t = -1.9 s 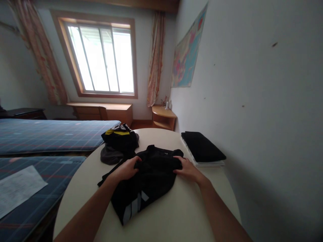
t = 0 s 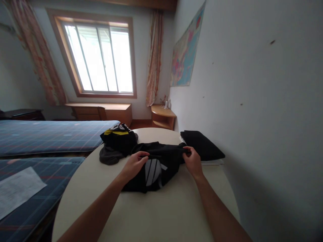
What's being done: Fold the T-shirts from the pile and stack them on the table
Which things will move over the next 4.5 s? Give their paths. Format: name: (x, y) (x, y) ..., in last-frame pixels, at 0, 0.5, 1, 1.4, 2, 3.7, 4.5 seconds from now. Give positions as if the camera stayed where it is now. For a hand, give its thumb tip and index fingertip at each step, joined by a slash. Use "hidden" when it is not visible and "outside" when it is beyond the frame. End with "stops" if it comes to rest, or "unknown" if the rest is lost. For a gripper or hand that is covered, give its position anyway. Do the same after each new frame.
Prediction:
black Nike T-shirt: (155, 165) (152, 160) (150, 161) (149, 160) (150, 162) (152, 161) (156, 166)
left hand: (148, 157)/(149, 155) (131, 154)/(125, 139) (127, 153)/(124, 144) (123, 148)/(119, 144) (122, 151)/(118, 143) unknown
right hand: (183, 152)/(184, 148) (180, 152)/(182, 151) (175, 160)/(176, 159) (184, 149)/(188, 143) (175, 157)/(178, 161) (188, 149)/(190, 140) (178, 157)/(174, 155)

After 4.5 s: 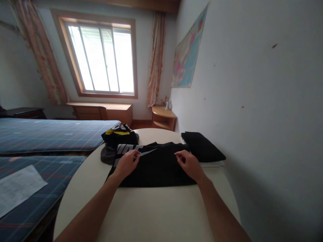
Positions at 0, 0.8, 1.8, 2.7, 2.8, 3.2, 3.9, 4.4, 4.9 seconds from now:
black Nike T-shirt: (156, 167) (158, 177) (160, 209) (154, 202) (155, 202) (148, 205) (143, 204) stops
left hand: (137, 157)/(139, 154) (153, 207)/(162, 188) (140, 194)/(145, 180) (131, 175)/(129, 166) (133, 174)/(132, 163) (130, 178)/(129, 169) (152, 168)/(148, 157) (157, 175)/(157, 164) (157, 175)/(157, 164)
right hand: (179, 158)/(175, 156) (165, 205)/(160, 187) (186, 205)/(181, 185) (195, 151)/(192, 147) (192, 150)/(188, 145) (161, 183)/(164, 169) (169, 168)/(169, 161) (179, 166)/(181, 159) (180, 160)/(177, 153)

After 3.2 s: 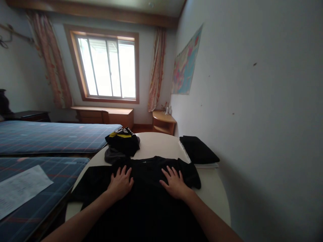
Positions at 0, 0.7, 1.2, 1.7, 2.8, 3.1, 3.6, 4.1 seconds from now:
left hand: (131, 177)/(130, 169) (152, 168)/(148, 159) (156, 175)/(157, 165) (156, 175)/(157, 164) (158, 172)/(158, 174) (160, 175)/(161, 171) (161, 176)/(162, 167) (163, 172)/(165, 164)
right hand: (160, 181)/(162, 170) (168, 169)/(167, 162) (177, 167)/(179, 161) (177, 160)/(174, 154) (164, 180)/(162, 169) (163, 181)/(161, 169) (173, 172)/(172, 170) (174, 168)/(173, 164)

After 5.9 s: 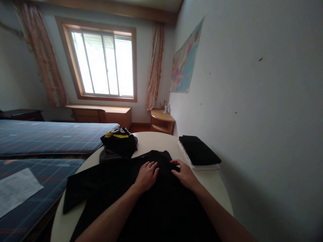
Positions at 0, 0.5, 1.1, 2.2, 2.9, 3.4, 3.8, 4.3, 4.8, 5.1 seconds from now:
black Nike T-shirt: (147, 203) (145, 204) (145, 203) (150, 204) (147, 201) (150, 198) (150, 194) (149, 194) (152, 196) (156, 196)
left hand: (158, 168)/(157, 163) (154, 166)/(151, 160) (151, 164)/(146, 157) (159, 157)/(159, 155) (157, 163)/(159, 157) (157, 163)/(156, 156) (157, 164)/(160, 160) (158, 165)/(159, 158) (151, 163)/(154, 159) (135, 159)/(134, 154)
right hand: (174, 171)/(170, 163) (164, 200)/(153, 184) (176, 205)/(169, 186) (180, 190)/(174, 185) (165, 196)/(162, 179) (165, 161)/(165, 156) (164, 150)/(163, 151) (164, 153)/(161, 151) (160, 170)/(162, 161) (169, 164)/(169, 157)

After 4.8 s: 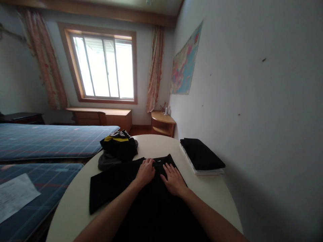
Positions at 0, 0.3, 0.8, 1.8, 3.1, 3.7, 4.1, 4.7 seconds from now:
black Nike T-shirt: (153, 204) (157, 203) (161, 204) (167, 204) (165, 205) (164, 204) (164, 203) (165, 198)
left hand: (152, 168)/(155, 164) (135, 164)/(134, 158) (119, 169)/(111, 165) (148, 179)/(153, 167) (135, 193)/(136, 184) (134, 185)/(134, 180) (131, 178)/(133, 175) (133, 171)/(134, 169)
right hand: (161, 175)/(163, 166) (170, 169)/(171, 161) (167, 167)/(173, 159) (162, 170)/(160, 161) (149, 161)/(150, 154) (142, 166)/(138, 162) (145, 168)/(148, 161) (149, 164)/(153, 156)

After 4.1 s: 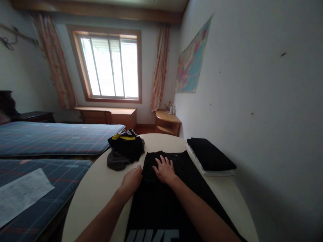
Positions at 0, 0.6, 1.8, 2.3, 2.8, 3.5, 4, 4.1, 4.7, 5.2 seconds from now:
black Nike T-shirt: (173, 202) (173, 197) (179, 197) (184, 199) (182, 201) (176, 195) (178, 199) (178, 199) (181, 200) (182, 201)
left hand: (139, 176)/(140, 174) (141, 170)/(141, 168) (154, 173)/(154, 170) (170, 195)/(172, 178) (166, 193)/(164, 175) (147, 178)/(147, 179) (162, 185)/(162, 175) (163, 199)/(165, 181) (168, 241)/(177, 207) outside/(178, 224)
right hand: (152, 166)/(155, 159) (156, 162)/(160, 155) (156, 158)/(155, 160) (172, 165)/(171, 157) (166, 175)/(167, 165) (161, 174)/(160, 167) (167, 182)/(162, 180) (171, 178)/(166, 170) (167, 178)/(164, 172) (167, 176)/(164, 169)

